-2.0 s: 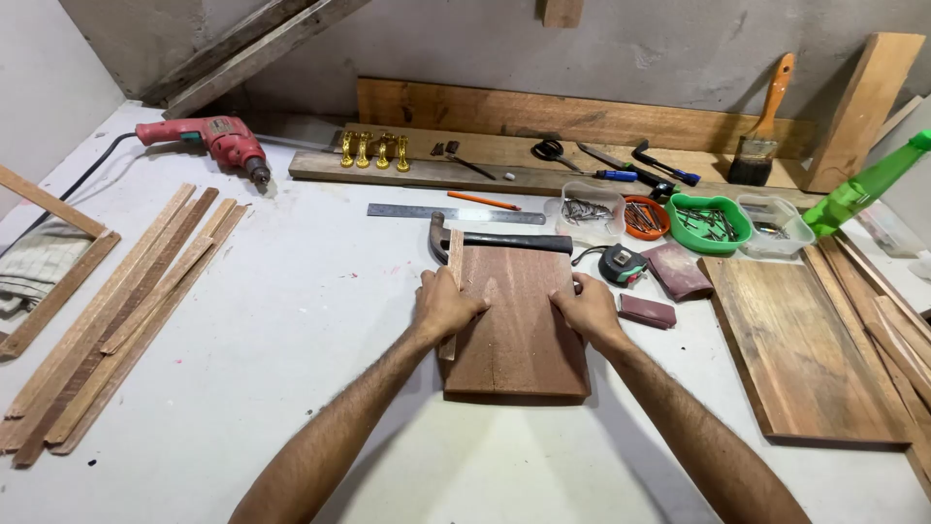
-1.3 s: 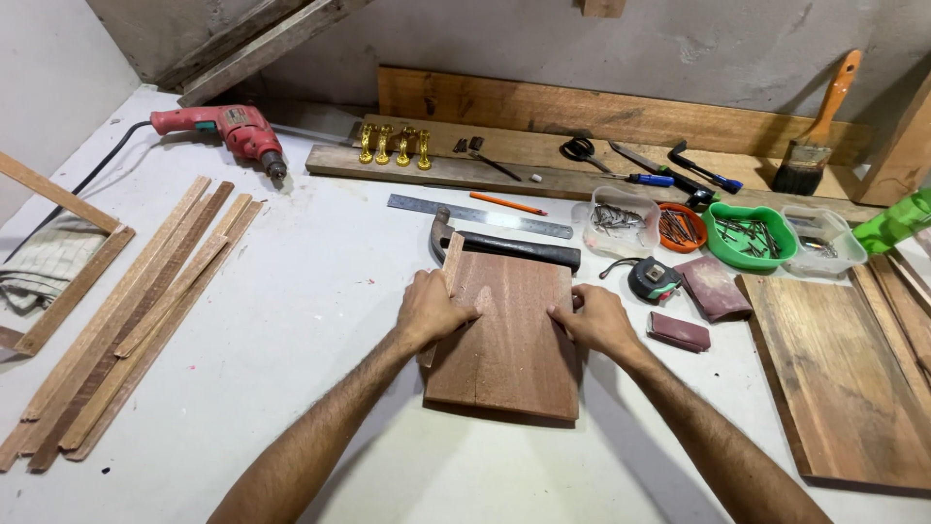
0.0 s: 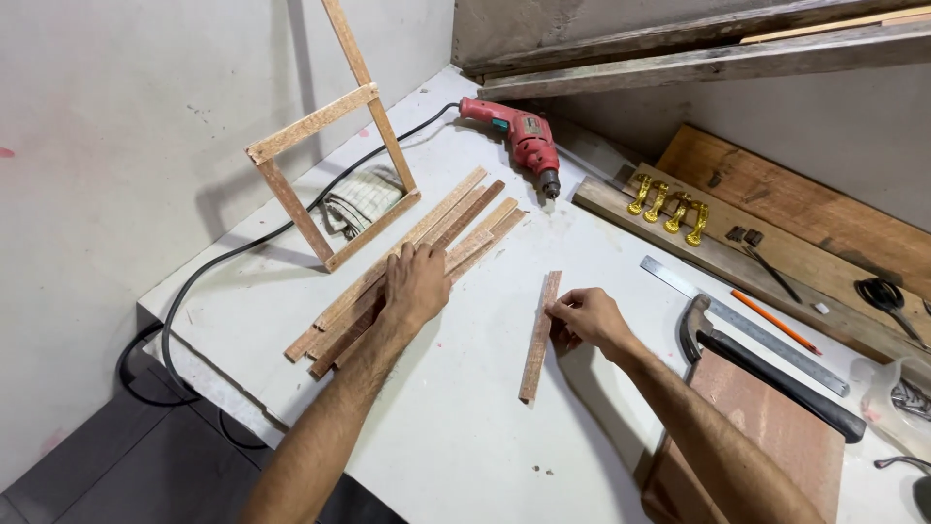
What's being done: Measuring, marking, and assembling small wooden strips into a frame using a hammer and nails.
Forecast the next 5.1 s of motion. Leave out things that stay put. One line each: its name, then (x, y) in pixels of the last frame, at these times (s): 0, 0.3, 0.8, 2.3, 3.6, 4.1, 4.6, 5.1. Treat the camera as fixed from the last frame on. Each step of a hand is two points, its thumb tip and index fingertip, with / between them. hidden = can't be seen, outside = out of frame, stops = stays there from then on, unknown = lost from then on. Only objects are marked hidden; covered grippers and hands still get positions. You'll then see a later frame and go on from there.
short wooden strip: (445, 263) (473, 285) (496, 316) (496, 316) (496, 316) (496, 316) (496, 316) (501, 299)
long pale wooden strip: (403, 245) (403, 245) (403, 245) (444, 261) (685, 380) (682, 371) (691, 381) (693, 376)
left hand: (446, 281)/(437, 256) (482, 296)/(474, 270) (466, 270)/(455, 252) (460, 271)/(467, 255) (690, 401)/(694, 379) (694, 395)/(695, 370) (677, 369)/(676, 351) (506, 308)/(494, 283)
right hand: (552, 307)/(553, 315) (548, 299)/(545, 309) (531, 294)/(537, 306) (565, 271)/(563, 253) (847, 480)/(838, 471) (842, 471)/(836, 465) (837, 429)/(837, 421) (586, 333)/(586, 329)

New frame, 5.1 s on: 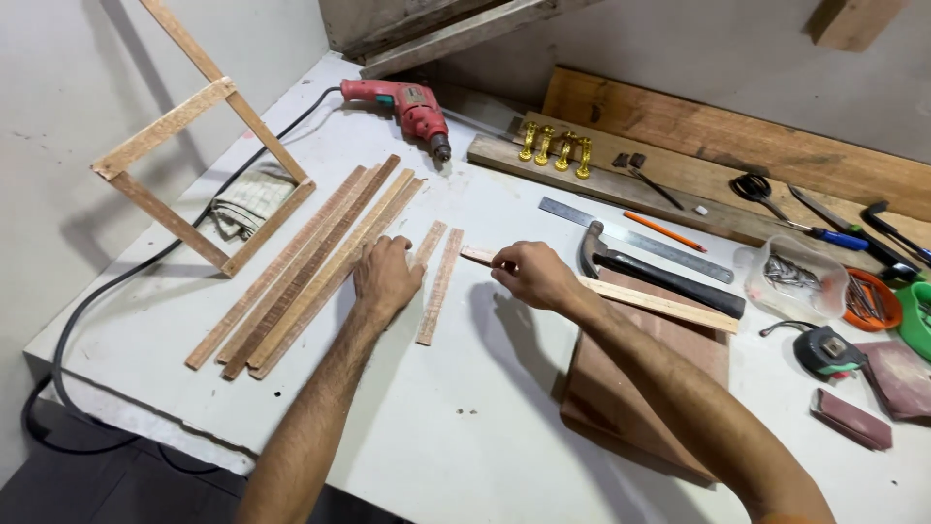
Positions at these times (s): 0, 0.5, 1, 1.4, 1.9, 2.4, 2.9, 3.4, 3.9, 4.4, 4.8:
short wooden strip: (439, 287) (441, 296) (444, 292) (551, 311) (702, 395) (699, 403) (702, 400) (682, 392) (677, 390) (686, 397) (685, 398)
long pale wooden strip: (596, 288) (596, 288) (596, 288) (596, 288) (596, 288) (586, 294) (575, 278) (564, 284) stops
left hand: (420, 268)/(404, 248) (415, 279)/(402, 268) (447, 269)/(436, 260) (554, 286)/(547, 279) (721, 372)/(713, 362) (720, 340)/(722, 317) (700, 329)/(704, 319) (711, 334)/(704, 318) (707, 335)/(695, 319) (712, 337)/(696, 321) (711, 339)/(701, 323)
right hand: (496, 274)/(497, 271) (439, 289)/(464, 253) (450, 242)/(461, 224) (560, 251)/(559, 236) (740, 327)/(734, 326) (738, 339)/(735, 334) (722, 326)/(719, 322) (717, 318)/(715, 321) (720, 328)/(714, 330) stops

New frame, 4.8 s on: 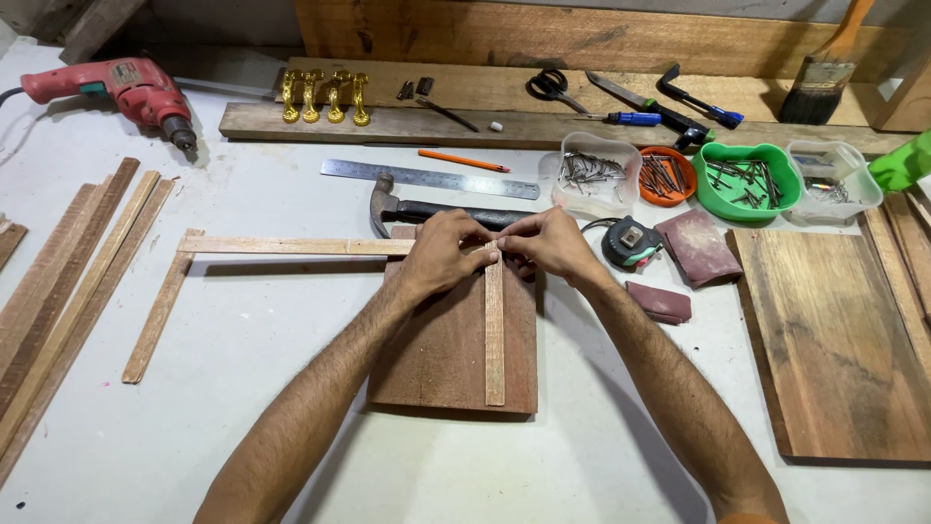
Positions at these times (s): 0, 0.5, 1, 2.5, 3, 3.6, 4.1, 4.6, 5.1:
long pale wooden strip: (337, 246) (337, 245) (344, 243) (355, 257) stops
small metal nail: hidden hidden hidden hidden hidden hidden hidden (607, 138) (461, 179)
left hand: (499, 257)/(490, 241) (497, 255)/(489, 241) (502, 258)/(496, 242) (524, 241)/(515, 218) (595, 181)/(586, 173) (584, 169)/(594, 156) (587, 167)/(591, 155) (605, 145)/(601, 135) (458, 178)/(454, 178)
right hand: (503, 242)/(501, 240) (501, 241)/(504, 247) (506, 242)/(511, 256) (554, 235)/(561, 240) (617, 175)/(610, 167) (625, 174)/(607, 172) (619, 175)/(615, 163) (611, 144)/(613, 131) (482, 199)/(486, 189)

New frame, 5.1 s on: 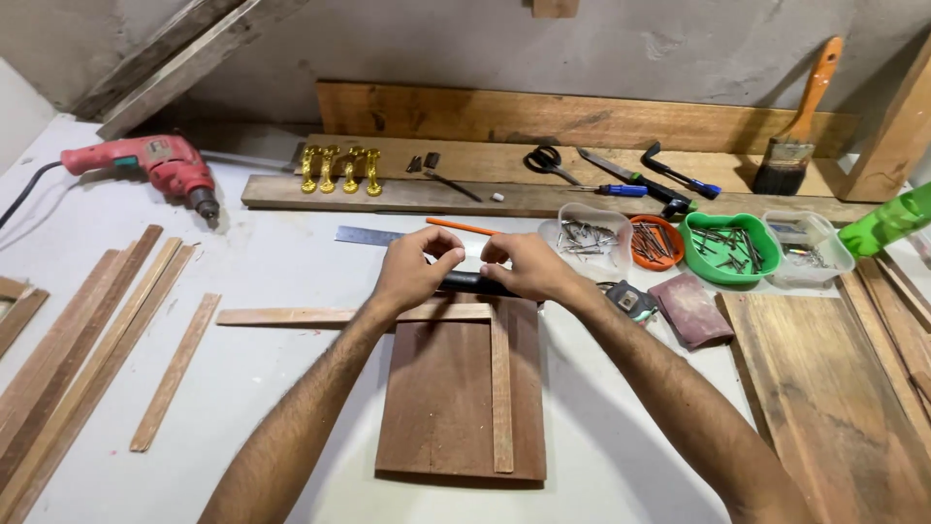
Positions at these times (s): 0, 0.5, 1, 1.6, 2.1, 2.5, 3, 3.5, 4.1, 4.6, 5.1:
long pale wooden strip: (361, 316) (361, 316) (361, 316) (356, 308) (355, 303) stops
black-handled claw hammer: (463, 282) (440, 280) (485, 245) (563, 342) (554, 348) (552, 350) (548, 351) (549, 350) (557, 350) (577, 368) (575, 373)
small metal nail: (464, 252) (405, 270) (445, 287) (503, 316) (503, 313) stops
left hand: (461, 251)/(457, 250) (401, 271)/(400, 269) (443, 289)/(443, 286) (501, 322)/(496, 314) (505, 323)/(504, 307) (506, 321)/(506, 309) (503, 307)/(500, 300) stops
right hand: (483, 269)/(487, 259) (419, 294)/(424, 275) (454, 241)/(470, 227) (518, 302)/(526, 301) (503, 304)/(515, 305) (506, 300)/(523, 299) (506, 304)/(520, 299) (509, 305)/(525, 297) (512, 308)/(524, 306) (529, 314)/(538, 314) (531, 317)/(542, 334)

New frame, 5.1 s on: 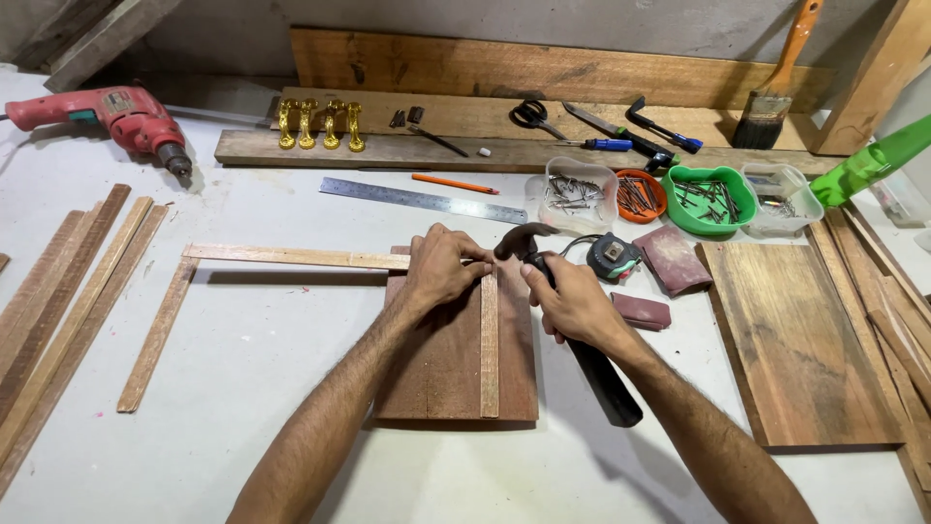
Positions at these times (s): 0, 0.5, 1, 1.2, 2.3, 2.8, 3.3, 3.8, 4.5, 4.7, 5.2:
short wooden strip: (489, 338) (487, 338) (496, 333) (508, 328) (529, 319) (528, 321) (527, 322) (526, 321) (526, 320) (527, 314) (493, 285)
long pale wooden strip: (337, 258) (337, 258) (339, 278) (353, 270) (377, 242) (377, 242) (375, 242) (375, 244) (374, 243) (377, 258) (325, 278)
black-handled claw hammer: (570, 323) (567, 331) (589, 329) (597, 329) (593, 314) (589, 321) (587, 324) (590, 318) (598, 316) (593, 327) (557, 337)
left hand: (494, 269)/(490, 260) (491, 272)/(486, 263) (503, 289)/(493, 264) (516, 279)/(507, 257) (536, 276)/(524, 227) (535, 277)/(523, 225) (536, 280)/(523, 226) (535, 278)/(521, 224) (532, 281)/(519, 228) (528, 271)/(514, 223) (476, 245)/(459, 212)
right hand: (524, 270)/(535, 287) (517, 278)/(531, 300) (548, 274)/(551, 283) (555, 275)/(561, 286) (568, 256)/(576, 243) (557, 267)/(560, 270) (557, 266)/(560, 272) (558, 259)/(567, 262) (566, 258)/(572, 273) (556, 278)/(569, 277) (514, 310)/(526, 292)

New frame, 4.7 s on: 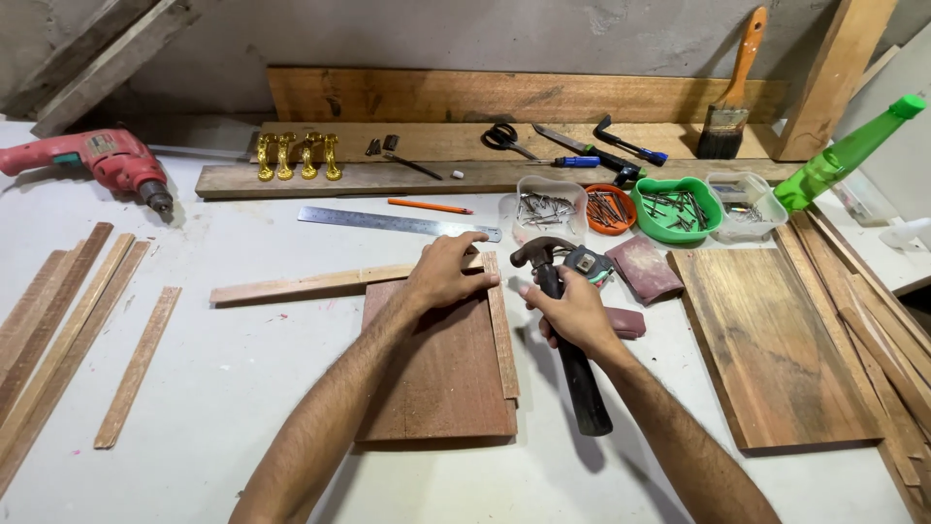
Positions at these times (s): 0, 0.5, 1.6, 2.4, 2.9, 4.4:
short wooden strip: (500, 325) (467, 298) (444, 291) stops
short wooden strip: (138, 367) (138, 367) (110, 351) (266, 340) (321, 336) (382, 259)
long pale wooden strip: (354, 278) (305, 297) stops
black-handled claw hammer: (564, 333) (531, 343) (290, 330) (390, 310) (449, 300) (451, 370)
left hand: (499, 283)/(484, 238) (449, 260)/(431, 229) (124, 348)/(117, 332) (281, 312)/(266, 281) (337, 309)/(328, 279) (406, 259)/(406, 245)
right hand: (523, 287)/(537, 286) (485, 320)/(497, 303) (178, 334)/(203, 322) (295, 293)/(320, 282) (381, 303)/(388, 281) (437, 228)/(447, 228)

